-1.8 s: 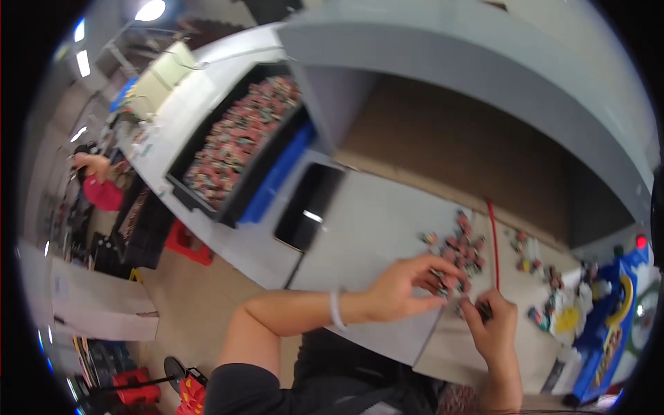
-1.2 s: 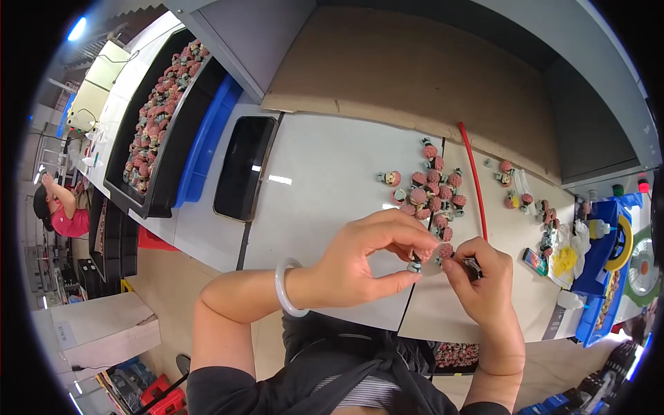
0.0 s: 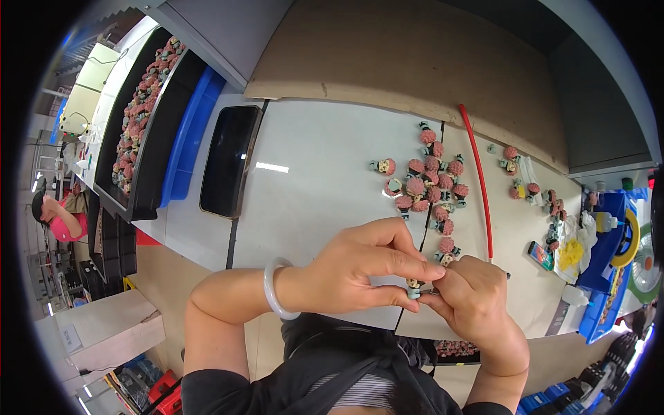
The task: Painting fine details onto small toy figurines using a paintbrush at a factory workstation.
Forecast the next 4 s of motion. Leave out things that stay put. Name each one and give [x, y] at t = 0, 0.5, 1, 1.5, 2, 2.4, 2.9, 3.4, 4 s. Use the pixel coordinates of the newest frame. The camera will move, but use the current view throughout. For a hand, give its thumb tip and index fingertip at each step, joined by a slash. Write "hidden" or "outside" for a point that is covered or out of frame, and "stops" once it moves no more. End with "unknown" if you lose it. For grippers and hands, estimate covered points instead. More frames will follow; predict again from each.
left hand: [409, 311]/[435, 273] [411, 313]/[437, 274] [400, 291]/[418, 276] [394, 287]/[408, 281] [393, 284]/[407, 278] [395, 285]/[409, 281] [404, 292]/[421, 272] [408, 289]/[426, 269] [409, 287]/[430, 275]

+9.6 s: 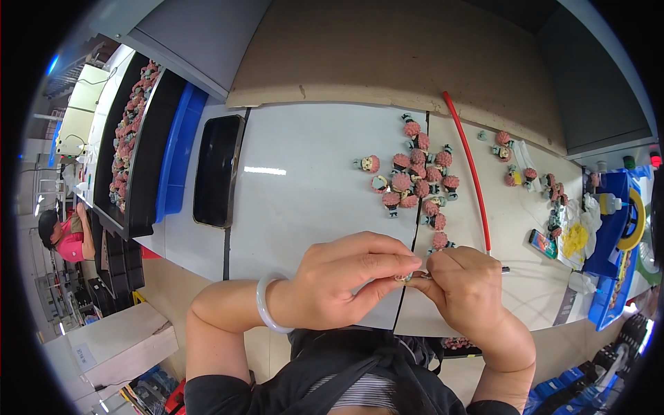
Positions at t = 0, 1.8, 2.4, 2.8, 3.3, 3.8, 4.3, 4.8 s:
left hand: [393, 277]/[414, 262] [401, 280]/[411, 268] [404, 292]/[409, 271] [404, 292]/[407, 275] [404, 289]/[410, 273] [403, 287]/[413, 271] [399, 284]/[415, 266] [397, 287]/[428, 251]

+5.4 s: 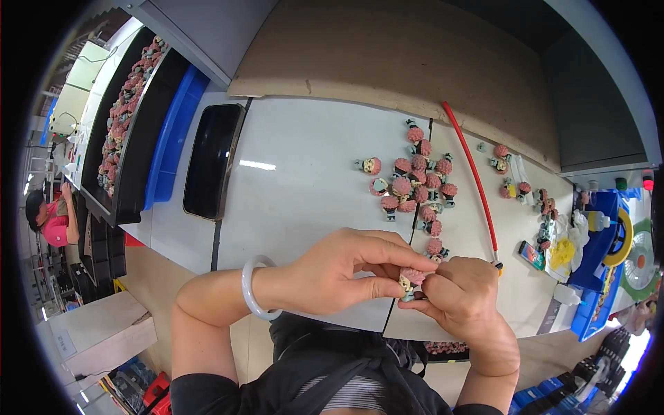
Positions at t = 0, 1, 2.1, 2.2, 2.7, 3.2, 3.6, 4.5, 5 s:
small pink-haired toy figurine: [411, 282] [405, 260] [413, 280] stops
long red paintbrush: [478, 183] [540, 316] [476, 181] stops
left hand: [395, 296]/[427, 265] [394, 273]/[416, 248] [399, 304]/[428, 266] [398, 305]/[428, 266] [396, 304]/[427, 268] [398, 307]/[428, 271] [397, 305]/[427, 272] [396, 302]/[427, 268] [395, 298]/[426, 268]
right hand: [399, 308]/[432, 290] [493, 280]/[504, 286] [407, 299]/[433, 285] [405, 299]/[433, 287] [406, 300]/[432, 291] [405, 299]/[434, 293] [406, 300]/[433, 293] [403, 298]/[433, 289] [402, 291]/[429, 283]

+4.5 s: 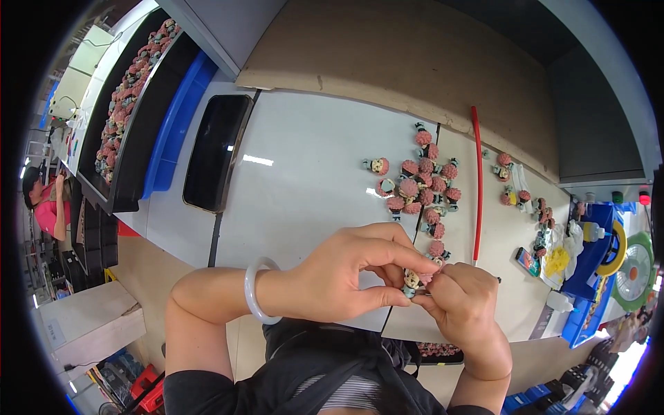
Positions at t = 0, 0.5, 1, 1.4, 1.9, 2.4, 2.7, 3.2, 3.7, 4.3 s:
slim dark craft knife: [424, 293] [429, 290] [428, 289] [428, 289] [435, 289] [427, 292] [428, 289] [423, 297] [422, 283] [508, 257]
right hand: [406, 299]/[436, 291] [405, 292]/[432, 284] [404, 293]/[428, 283] [404, 294]/[425, 282] [407, 291]/[435, 284] [408, 298]/[438, 291] [406, 296]/[439, 287] [403, 302]/[435, 290] [408, 289]/[436, 284] [493, 240]/[492, 246]

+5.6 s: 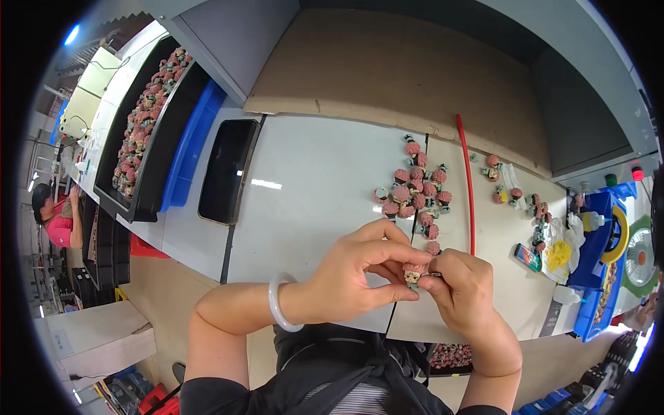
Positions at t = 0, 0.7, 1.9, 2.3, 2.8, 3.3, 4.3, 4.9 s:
left hand: [409, 298]/[429, 260] [406, 299]/[428, 258] [406, 284]/[428, 254] stops
right hand: [410, 281]/[432, 275] [406, 288]/[430, 279] [408, 294]/[440, 282] [406, 294]/[435, 279] [403, 296]/[433, 283] [409, 290]/[440, 287] [406, 292]/[437, 283] [405, 291]/[442, 284]

